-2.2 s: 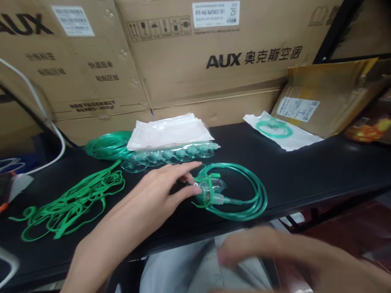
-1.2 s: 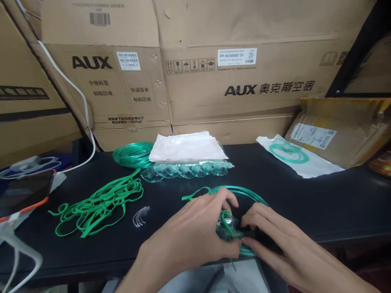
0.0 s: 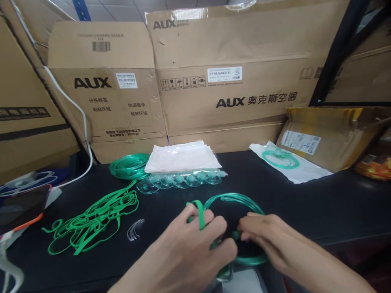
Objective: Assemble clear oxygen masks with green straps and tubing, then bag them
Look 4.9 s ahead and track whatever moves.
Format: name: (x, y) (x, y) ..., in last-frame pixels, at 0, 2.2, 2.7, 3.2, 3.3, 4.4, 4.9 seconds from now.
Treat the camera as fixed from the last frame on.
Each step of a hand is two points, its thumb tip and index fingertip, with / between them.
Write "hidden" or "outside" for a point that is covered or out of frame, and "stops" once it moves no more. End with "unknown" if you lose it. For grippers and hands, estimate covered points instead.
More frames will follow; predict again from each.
clear oxygen mask: (224, 262) (196, 208) (196, 208) (196, 208) (196, 207) (236, 208) (241, 206)
coiled green tubing: (235, 226) (143, 131) (131, 164) stops
green elastic strap: (199, 211) (177, 203) (177, 203) (177, 203) (196, 196) (223, 199) (225, 202)
left hand: (217, 246)/(216, 252) (127, 130)/(131, 127) (126, 156)/(115, 167) (166, 188)/(166, 183) (191, 221)/(194, 208) (219, 219)/(227, 221) (223, 223)/(227, 224)

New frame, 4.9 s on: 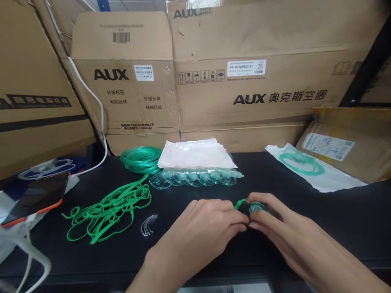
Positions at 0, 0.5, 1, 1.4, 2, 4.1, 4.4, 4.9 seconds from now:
clear oxygen mask: (258, 211) (282, 208) (262, 219) (261, 211) (265, 209) hidden (247, 212) (241, 205)
green elastic strap: (239, 204) (235, 203) (244, 206) (252, 206) (243, 226) hidden hidden hidden
left hand: (242, 229)/(246, 230) (201, 194)/(200, 205) (243, 213)/(239, 215) (250, 220)/(244, 230) (247, 217)/(240, 233) (169, 185)/(164, 170) (259, 241)/(255, 224) (258, 229)/(258, 211)
right hand: (260, 224)/(251, 229) (301, 222)/(272, 216) (264, 235)/(248, 213) (264, 213)/(256, 213) (266, 206)/(261, 204) unknown

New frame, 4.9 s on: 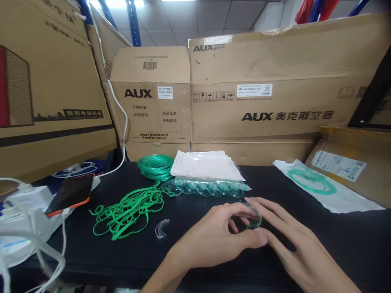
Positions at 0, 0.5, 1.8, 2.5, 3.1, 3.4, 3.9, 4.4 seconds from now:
clear oxygen mask: (249, 217) (261, 215) (266, 228) (260, 228) (256, 229) (255, 231) (270, 198) (252, 190)
metal nose clip: hidden (252, 217) (258, 217) (249, 224) (191, 228) (164, 230) hidden hidden
left hand: (266, 237)/(266, 222) (256, 214)/(260, 224) (263, 229)/(262, 228) (255, 241)/(255, 218) (201, 238)/(200, 235) (171, 235)/(182, 211) (200, 217)/(204, 201) (231, 188)/(230, 182)
right hand: (259, 228)/(245, 206) (258, 222)/(250, 198) (256, 221)/(247, 206) (258, 232)/(254, 215) (253, 232)/(251, 219) (256, 235)/(251, 218) (269, 202)/(262, 189) (251, 193)/(246, 184)

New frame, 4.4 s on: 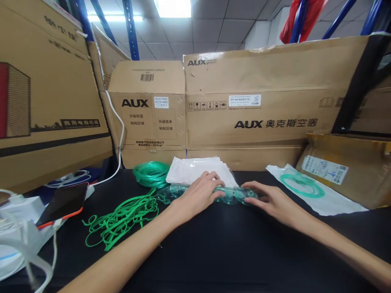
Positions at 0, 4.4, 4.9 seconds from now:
white and clear packaging bag: (310, 190) (297, 222) (203, 169)
coiled green tubing: (302, 186) hidden (333, 205)
left hand: (225, 195)/(225, 188) (247, 179)/(238, 191) (187, 161)/(181, 154)

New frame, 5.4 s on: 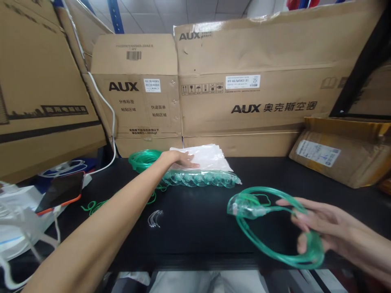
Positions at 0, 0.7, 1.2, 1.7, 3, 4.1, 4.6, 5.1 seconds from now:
coiled green tubing: (279, 226) (236, 221) (236, 234) (237, 233) (232, 228) (249, 218) (234, 183) (185, 169)
clear oxygen mask: (244, 207) (224, 203) (219, 214) (222, 215) (198, 199) (194, 207) stops
green elastic strap: (253, 199) (235, 206) (222, 211) (225, 216) (200, 201) (196, 192) stops
left hand: (197, 163)/(194, 158) (233, 200)/(226, 186) (237, 228)/(230, 210) (230, 228)/(225, 220) (210, 208)/(203, 203) (242, 244)/(241, 242) (227, 180)/(217, 196) unknown
right hand: (294, 212)/(279, 204) (234, 210)/(227, 211) (238, 221)/(228, 225) (242, 220)/(235, 230) (235, 218)/(230, 225) (275, 246)/(263, 229) unknown

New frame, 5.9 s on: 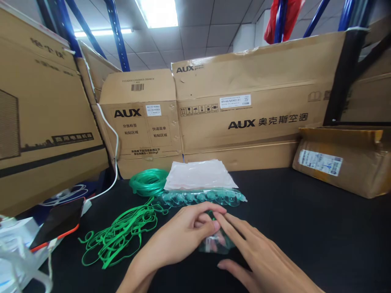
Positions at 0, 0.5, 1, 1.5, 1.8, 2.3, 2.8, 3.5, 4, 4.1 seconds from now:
clear oxygen mask: (215, 238) (237, 240) (252, 243) (265, 222) (266, 224) (255, 238) (270, 227) (267, 237) (270, 236) (270, 236)
green elastic strap: (218, 223) (231, 229) (251, 259) (247, 255) (240, 227) (229, 218) (232, 234) (231, 232) (146, 219) (145, 218)
left hand: (223, 225)/(228, 211) (235, 232)/(234, 243) (244, 242)/(243, 253) (223, 245)/(216, 263) (219, 222)/(219, 218) (250, 250)/(251, 258) (242, 259)/(232, 238) (227, 235)/(226, 235) (144, 214)/(143, 215) (140, 215)/(140, 216)
right hand: (226, 255)/(216, 222) (249, 252)/(234, 226) (255, 244)/(249, 237) (267, 222)/(267, 217) (265, 225)/(265, 219) (259, 239)/(248, 232) (272, 225)/(266, 217) (268, 239)/(259, 223) (274, 243)/(262, 234) (275, 243)/(261, 231)

